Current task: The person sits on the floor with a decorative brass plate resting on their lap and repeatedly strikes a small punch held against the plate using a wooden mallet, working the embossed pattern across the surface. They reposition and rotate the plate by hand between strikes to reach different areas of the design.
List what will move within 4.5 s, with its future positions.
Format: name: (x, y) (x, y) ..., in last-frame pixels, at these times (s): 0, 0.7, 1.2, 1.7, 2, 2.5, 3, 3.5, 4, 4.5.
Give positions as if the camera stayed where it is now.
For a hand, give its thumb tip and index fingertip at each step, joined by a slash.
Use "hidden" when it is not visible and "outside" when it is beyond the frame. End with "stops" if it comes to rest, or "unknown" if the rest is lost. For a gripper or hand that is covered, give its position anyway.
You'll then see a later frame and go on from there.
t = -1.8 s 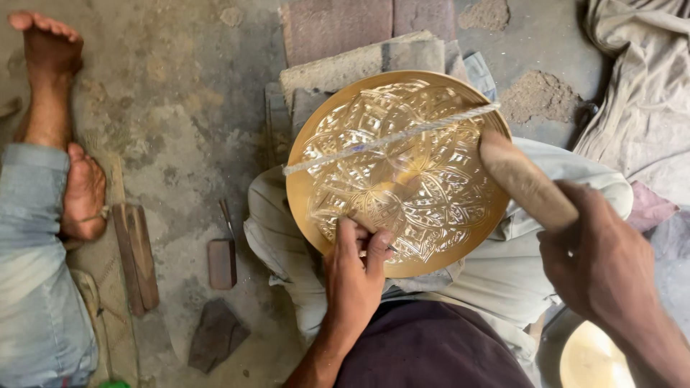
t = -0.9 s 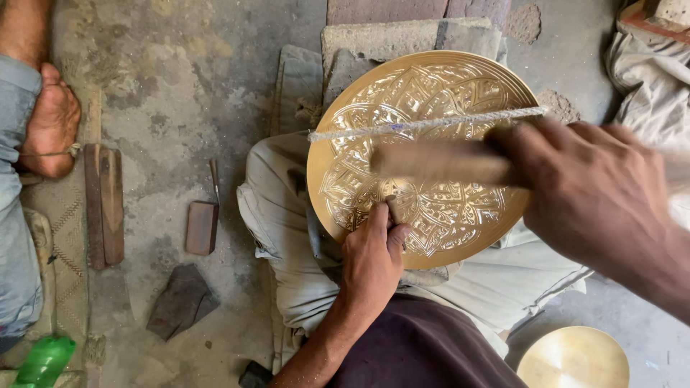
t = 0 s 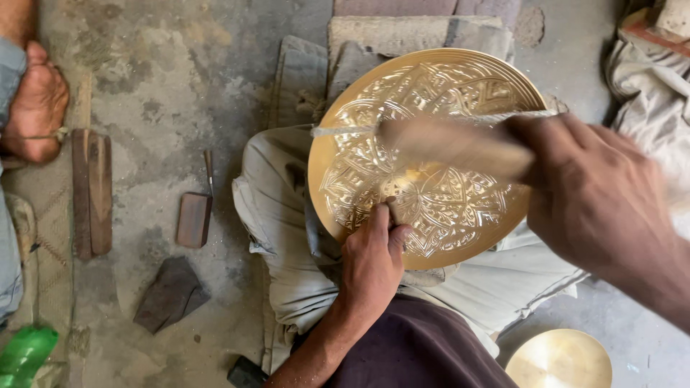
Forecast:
long wooden mallet stick: (539, 160) (552, 174) (535, 156) (568, 167) (580, 174) (590, 179) (528, 170) (572, 159) (609, 161) (620, 234)
small wooden-handled punch: (394, 211) (396, 213) (401, 212) (411, 207) (413, 212) (402, 222) (401, 226) (404, 231) (420, 207) (450, 207)
left hand: (409, 227)/(393, 218) (412, 226)/(396, 221) (420, 222)/(404, 218) (430, 221)/(413, 218) (432, 224)/(417, 219) (422, 224)/(401, 223) (425, 229)/(405, 234) (429, 225)/(410, 225) (438, 217)/(420, 211) (463, 223)/(448, 210)
right hand: (537, 165)/(524, 136) (533, 170)/(499, 146) (535, 172)/(530, 126) (554, 163)/(522, 136) (552, 174)/(540, 146) (593, 181)/(559, 143) (542, 174)/(518, 129) (524, 165)/(497, 134) (562, 167)/(539, 138) (609, 229)/(587, 198)

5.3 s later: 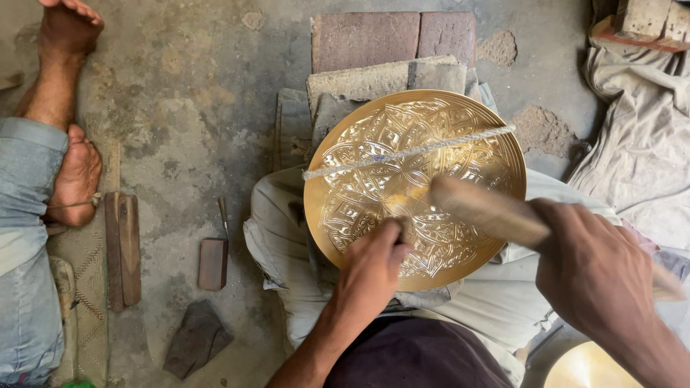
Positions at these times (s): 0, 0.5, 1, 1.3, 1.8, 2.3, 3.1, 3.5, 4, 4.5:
long wooden mallet stick: (555, 237) (532, 214) (505, 188) (520, 209) (509, 192) (510, 193) (525, 200) (502, 190) (528, 210) (477, 195)
small wooden-handled punch: (403, 232) (375, 239) (378, 234) (383, 231) (382, 228) (376, 229) (383, 225) (387, 224) (366, 230) (365, 243)
left hand: (409, 241)/(403, 233) (391, 250)/(374, 240) (393, 248)/(377, 234) (395, 246)/(383, 229) (395, 241)/(378, 226) (390, 242)/(374, 227) (395, 238)/(382, 226) (400, 238)/(383, 231) (386, 238)/(367, 234) (383, 242)/(370, 245)
right hand: (544, 239)/(541, 209) (530, 216)/(522, 179) (501, 189)/(495, 159) (507, 209)/(484, 182) (505, 194)/(487, 167) (502, 201)/(496, 168) (505, 199)/(490, 172) (503, 192)/(505, 161) (519, 207)/(509, 171) (467, 193)/(444, 161)

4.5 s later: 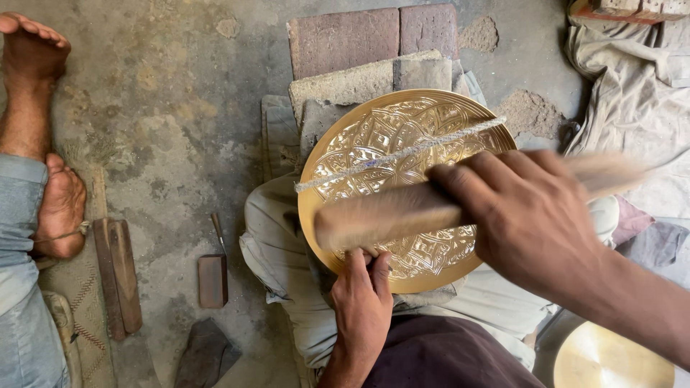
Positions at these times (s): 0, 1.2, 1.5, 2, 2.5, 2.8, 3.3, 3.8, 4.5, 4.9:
engraved brass plate: (408, 191) (408, 191) (408, 191) (408, 191) (408, 191) (408, 191) (408, 191) (408, 191) (432, 242) (446, 252)
long wooden mallet stick: (480, 202) (563, 271) (568, 236) (610, 224) (568, 271) (566, 265) (567, 280) (570, 281) (495, 316) (495, 316)
small wooden-handled punch: (369, 255) (438, 232) (414, 228) (357, 226) (291, 252) (290, 358) outside outside outside outside
white braided rope: (401, 154) (401, 154) (401, 154) (401, 154) (401, 154) (401, 154) (401, 154) (401, 154) (421, 242) (423, 227)
left hand: (387, 254)/(374, 257) (421, 241)/(435, 229) (417, 240)/(410, 225) (373, 238)/(363, 228) (331, 248)/(312, 259) (299, 332)/(286, 341) outside outside outside outside/(388, 372)
right hand: (469, 200)/(442, 170) (566, 266)/(558, 233) (541, 249)/(566, 201) (560, 246)/(593, 227) (563, 285)/(582, 269) (579, 327)/(611, 313) outside outside outside outside/(658, 331)

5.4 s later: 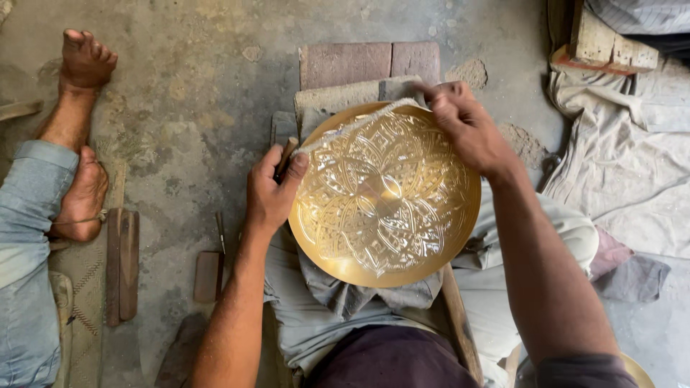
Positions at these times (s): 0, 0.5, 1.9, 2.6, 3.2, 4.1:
long wooden mallet stick: (459, 323) (459, 323) (445, 290) (460, 162) (421, 156) (413, 160)
small wooden-handled punch: (286, 158) (271, 133) (255, 212) (310, 200) (313, 206) (313, 219)
white braided rope: (364, 121) (377, 148) (388, 135) stops
left hand: (313, 142)/(296, 161) (291, 114)/(277, 141) (272, 205)/(268, 208) (325, 209)/(309, 202) (329, 208)/(312, 199) (329, 216)/(315, 222)
right hand: (427, 89)/(410, 86) (446, 51)/(449, 95) (426, 258)/(447, 230) (458, 198)/(467, 147) (402, 160)/(390, 142) (390, 164)/(386, 150)

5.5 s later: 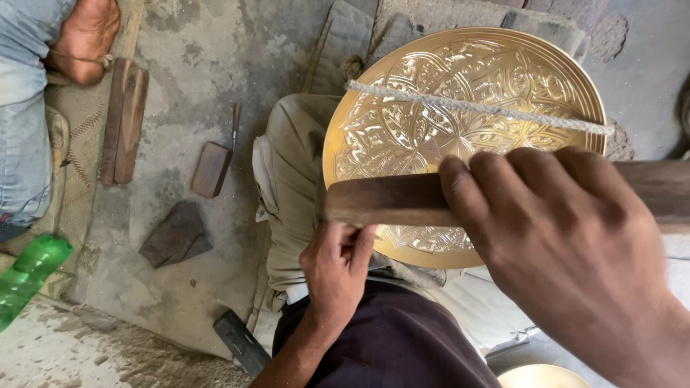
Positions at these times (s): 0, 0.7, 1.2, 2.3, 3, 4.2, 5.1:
long wooden mallet stick: (517, 196) (506, 229) (533, 222) (477, 169) (477, 155) (487, 173) (485, 190)
small wooden-handled punch: (351, 233) (351, 257) (300, 221) (338, 186) (337, 191) (331, 208) (338, 221)
left hand: (377, 225)/(361, 232) (377, 245)/(362, 243) (325, 228)/(309, 219) (353, 200)/(336, 188) (355, 203)/(337, 196) (355, 204)/(338, 209) (361, 217)/(347, 218)
right hand: (489, 194)/(472, 159) (463, 228)/(457, 184) (561, 240)/(548, 184) (488, 163)/(484, 118) (491, 167)/(487, 124) (460, 176)/(454, 138) (461, 193)/(452, 139)

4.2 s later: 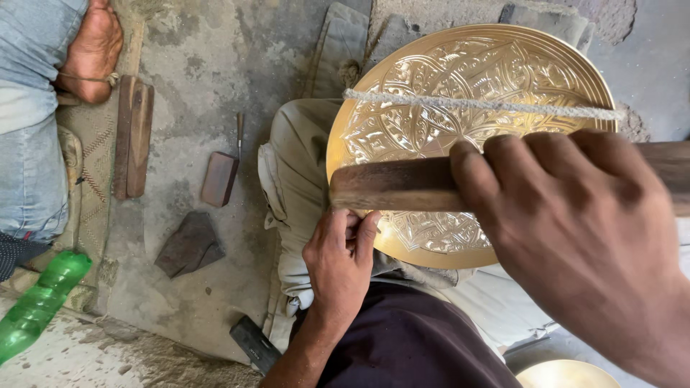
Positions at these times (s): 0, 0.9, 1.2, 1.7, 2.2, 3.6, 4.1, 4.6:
long wooden mallet stick: (523, 181) (528, 204) (519, 204) (499, 203) (497, 209) outside (655, 227) (625, 218)
small wooden-handled punch: (354, 221) (361, 234) (362, 240) (359, 255) hidden (393, 237) (382, 244) (373, 252)
left hand: (378, 215)/(361, 221) (385, 228)/(370, 230) (382, 232)/(367, 231) (383, 238)/(364, 236) (385, 242)/(370, 234) (412, 258)/(390, 242) (407, 252)/(382, 254) (398, 250)/(375, 253)
right hand: (493, 186)/(484, 144) (499, 207)/(488, 151) (485, 199)/(471, 146) (467, 201)/(454, 146) (465, 210)/(446, 155) (675, 347)/outside (565, 235)/(546, 174) (541, 225)/(500, 173)

